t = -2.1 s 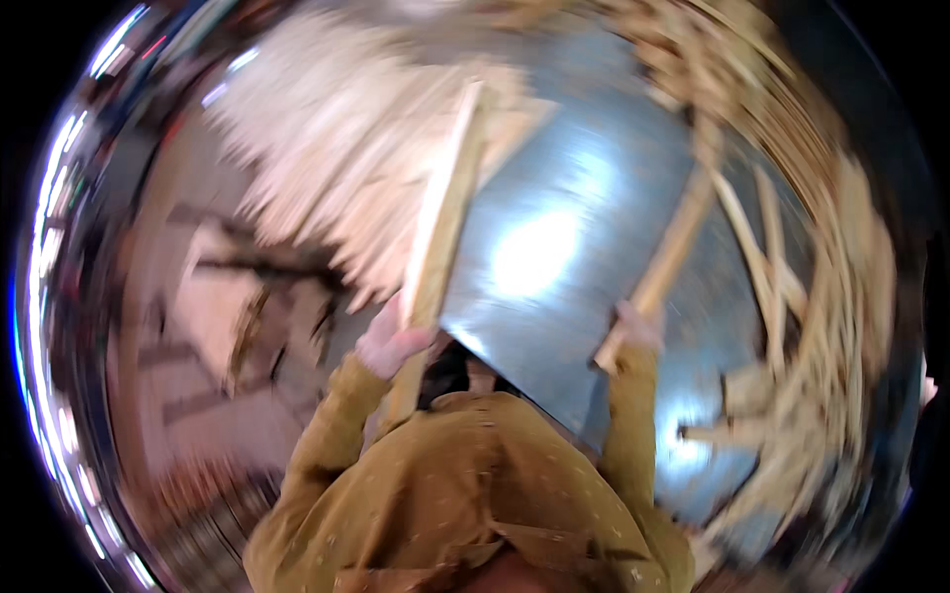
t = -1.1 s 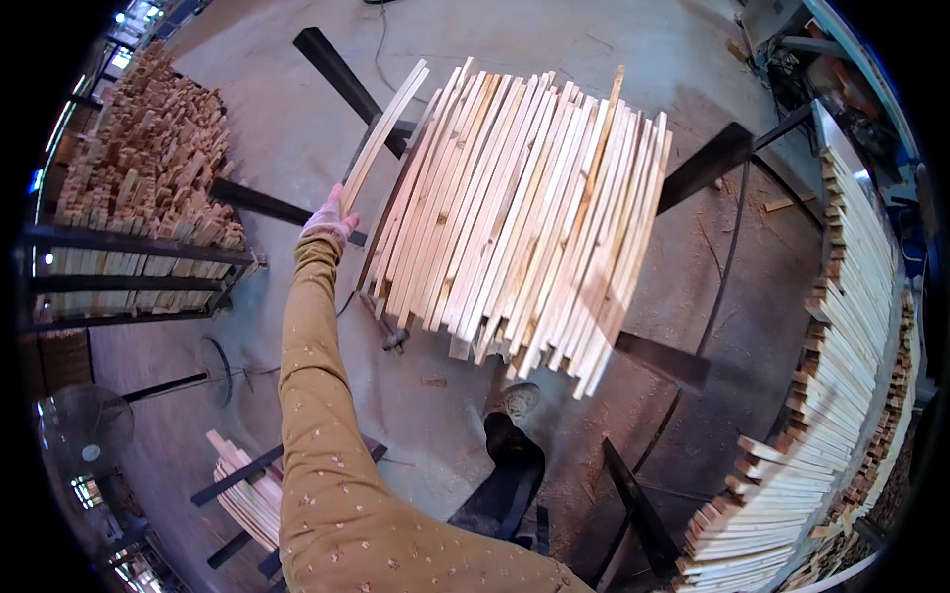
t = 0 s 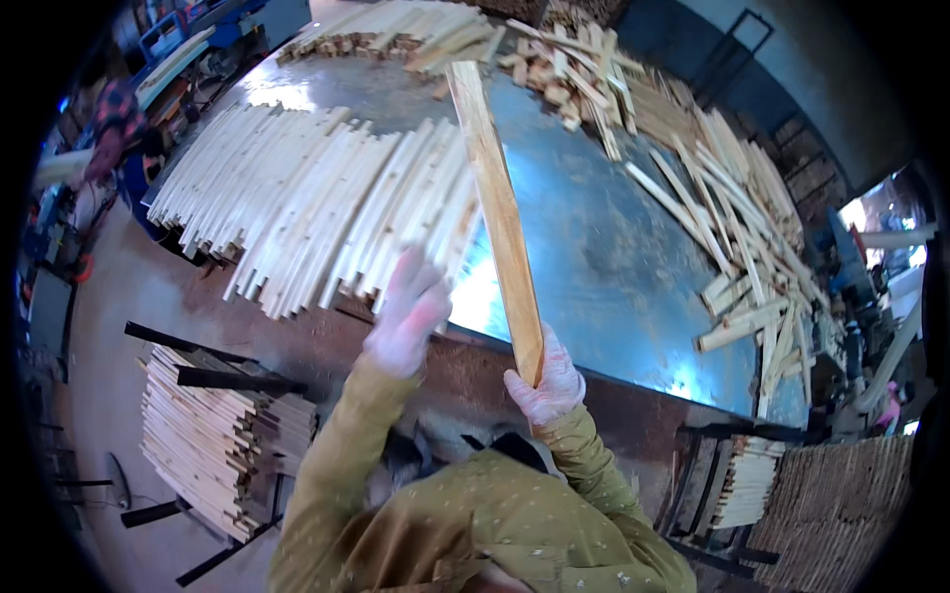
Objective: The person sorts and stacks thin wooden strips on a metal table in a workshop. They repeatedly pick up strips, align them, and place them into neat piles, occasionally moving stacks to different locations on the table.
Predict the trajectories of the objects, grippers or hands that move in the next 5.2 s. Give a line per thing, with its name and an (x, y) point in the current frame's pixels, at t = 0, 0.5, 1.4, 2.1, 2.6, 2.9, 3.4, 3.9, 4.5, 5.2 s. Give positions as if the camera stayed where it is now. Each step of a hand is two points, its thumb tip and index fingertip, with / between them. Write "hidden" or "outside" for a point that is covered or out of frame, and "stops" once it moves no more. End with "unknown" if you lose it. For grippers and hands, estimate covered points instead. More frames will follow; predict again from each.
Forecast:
tan wooden strip: (502, 222) (711, 299) (755, 463) hidden hidden hidden hidden hidden hidden hidden
knotty wooden strip: hidden hidden (709, 269) (723, 309) (706, 279) (648, 273) (642, 263) (643, 242) stops
reddish wooden strip: hidden hidden (713, 291) (724, 329) (719, 309) (681, 279) (703, 277) (635, 251) (676, 205) hidden
long wooden strip: hidden hidden hidden (768, 348) (757, 280) (724, 267) (711, 248) (699, 263) stops
left hand: (420, 297)/(416, 261) (731, 260)/(727, 263) (691, 306)/(684, 276) (700, 357)/(705, 319) (715, 370)/(693, 362) (669, 305)/(657, 312) (653, 294)/(639, 284) (663, 328)/(650, 328) (700, 271)/(685, 261) (655, 186)/(635, 157)
right hand: (509, 377)/(544, 324) (668, 433)/(669, 415) (734, 463)/(727, 466) (790, 402)/(795, 396) (735, 336)/(739, 318) (676, 335)/(671, 315) (707, 311)/(696, 298) (717, 247)/(723, 237) (712, 284)/(709, 271) (722, 275)/(734, 260)

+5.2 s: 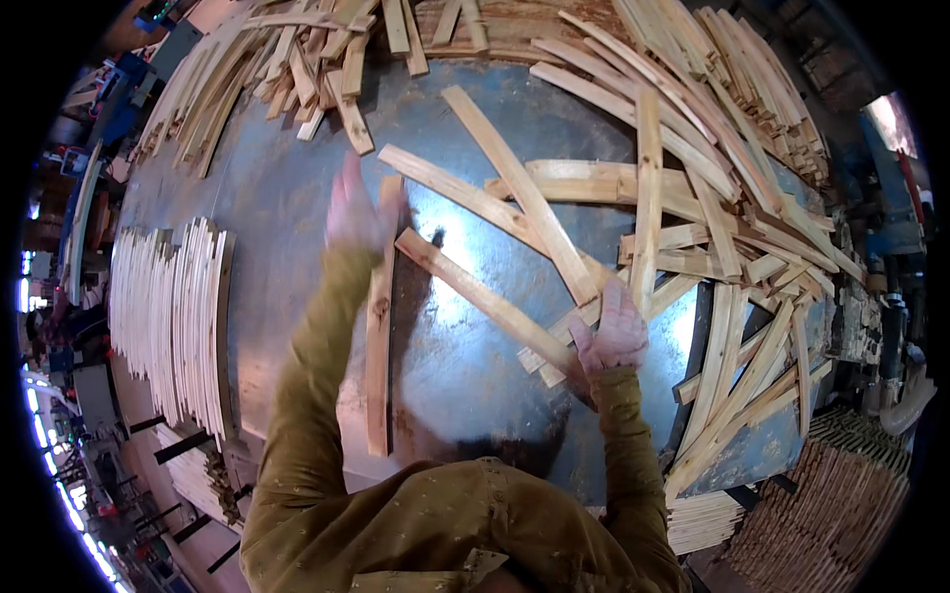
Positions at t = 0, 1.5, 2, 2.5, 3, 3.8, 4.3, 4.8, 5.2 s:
knotty wooden strip: (380, 319) (364, 347) (359, 346) (371, 318) (344, 299) (336, 322) (337, 332) (353, 347) (288, 353)
long wooden strip: (490, 307) (500, 301) (391, 335) (408, 322) (372, 303) (356, 319) (357, 328) (393, 325) (379, 342)
pale wooden strip: (497, 215) (382, 340) (375, 339) (395, 315) (358, 301) (348, 315) (356, 319) (386, 319) (381, 335)
flat wooden strip: (522, 193) (522, 193) (476, 215) (464, 259) (627, 92) hidden hidden hidden hidden
yellowish wooden strip: (647, 200) (647, 200) (647, 200) (647, 200) (637, 273) (568, 228) (567, 255) stops
orange-brown wooden strip: hidden hidden hidden hidden hidden (617, 346) (505, 356) (400, 388) (341, 381)
left hand: (390, 193)/(340, 163) (413, 404)/(401, 386) (412, 396)/(386, 369) (444, 385)/(383, 361) (399, 410)/(348, 381) (382, 412)/(336, 384) (382, 412)/(337, 383) (365, 417)/(343, 392) (307, 421)/(287, 404)
right hand: (568, 321)/(605, 281) (481, 310)/(493, 279) (494, 274)/(514, 240) (490, 323)/(483, 299) (596, 105)/(641, 82) (628, 404)/(651, 356) (517, 400)/(527, 389) (375, 371)/(403, 331) (355, 384)/(372, 363)

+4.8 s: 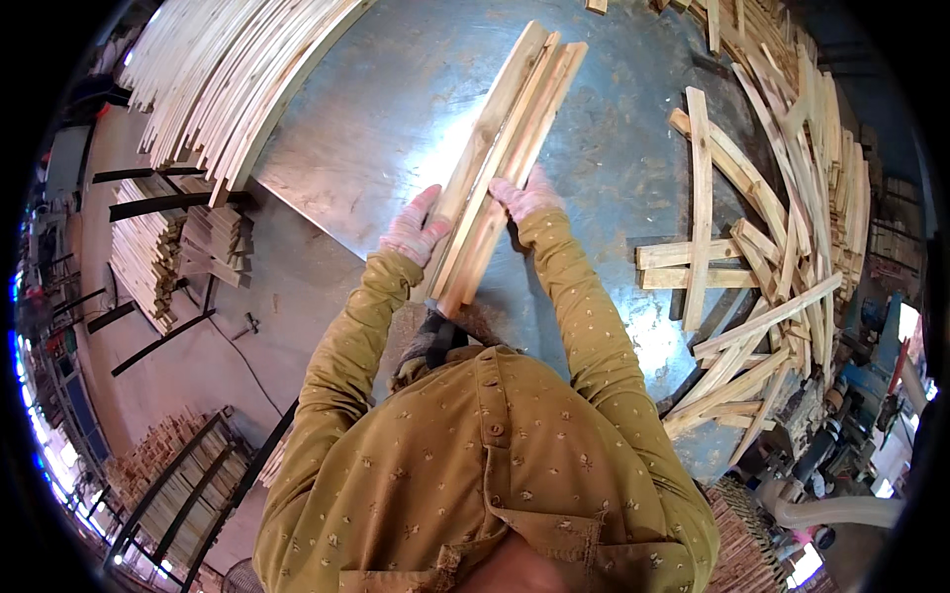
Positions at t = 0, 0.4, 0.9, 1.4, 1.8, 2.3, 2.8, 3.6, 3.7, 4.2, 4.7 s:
knotty wooden strip: (478, 148) (389, 117) (393, 113) (394, 112) (406, 140) (417, 120) (339, 67) hidden hidden hidden hidden
long wooden strip: (520, 156) (546, 155) (418, 119) (416, 116) (433, 148) (439, 134) (356, 72) hidden hidden hidden hidden
pale wooden strip: (505, 148) (527, 151) (405, 116) (403, 115) (417, 148) (425, 127) (346, 69) hidden hidden hidden hidden
orange-brown wooden strip: (493, 215) (485, 166) (492, 166) (554, 180) (579, 195) (579, 195) (588, 195) (724, 348) (738, 419) (654, 477) hidden
left hand: (447, 224)/(431, 187) (361, 200)/(347, 171) (389, 229)/(354, 183) (386, 219)/(344, 176) (384, 195)/(445, 194) (422, 216)/(395, 204) (305, 161)/(282, 137) (687, 366)/(706, 325) (689, 384)/(713, 335) (649, 327)/(666, 286) (674, 326)/(684, 292)
right hand: (491, 184)/(527, 166) (514, 176)/(532, 169) (472, 185)/(512, 168) (547, 206)/(556, 186) (515, 236)/(529, 217) (409, 235)/(435, 208) (554, 249)/(603, 230) (591, 398)/(621, 390) (616, 433)/(635, 435) (629, 452)/(621, 459) (670, 485)/(672, 498)

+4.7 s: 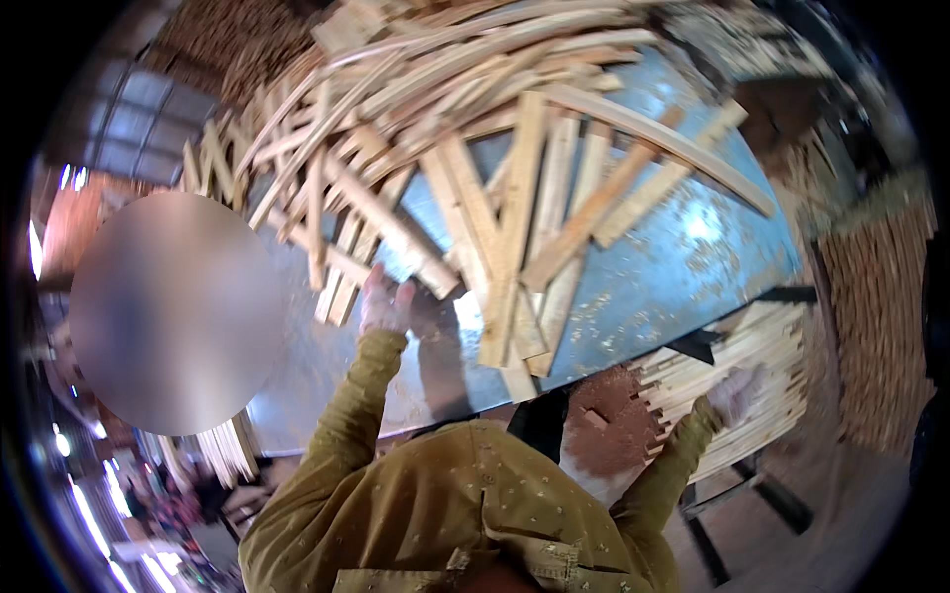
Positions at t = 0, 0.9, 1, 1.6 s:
thin wooden strip: hidden (335, 179) (335, 181) (507, 117)
short wooden strip: hidden (607, 68) (620, 69) (589, 86)
left hand: (407, 286)/(378, 265) (321, 271)/(314, 265) (319, 282)/(312, 276) (505, 247)/(501, 211)
right hand: (733, 352)/(763, 358) (646, 169)/(659, 133) (648, 161)/(663, 127) (571, 140)/(581, 132)

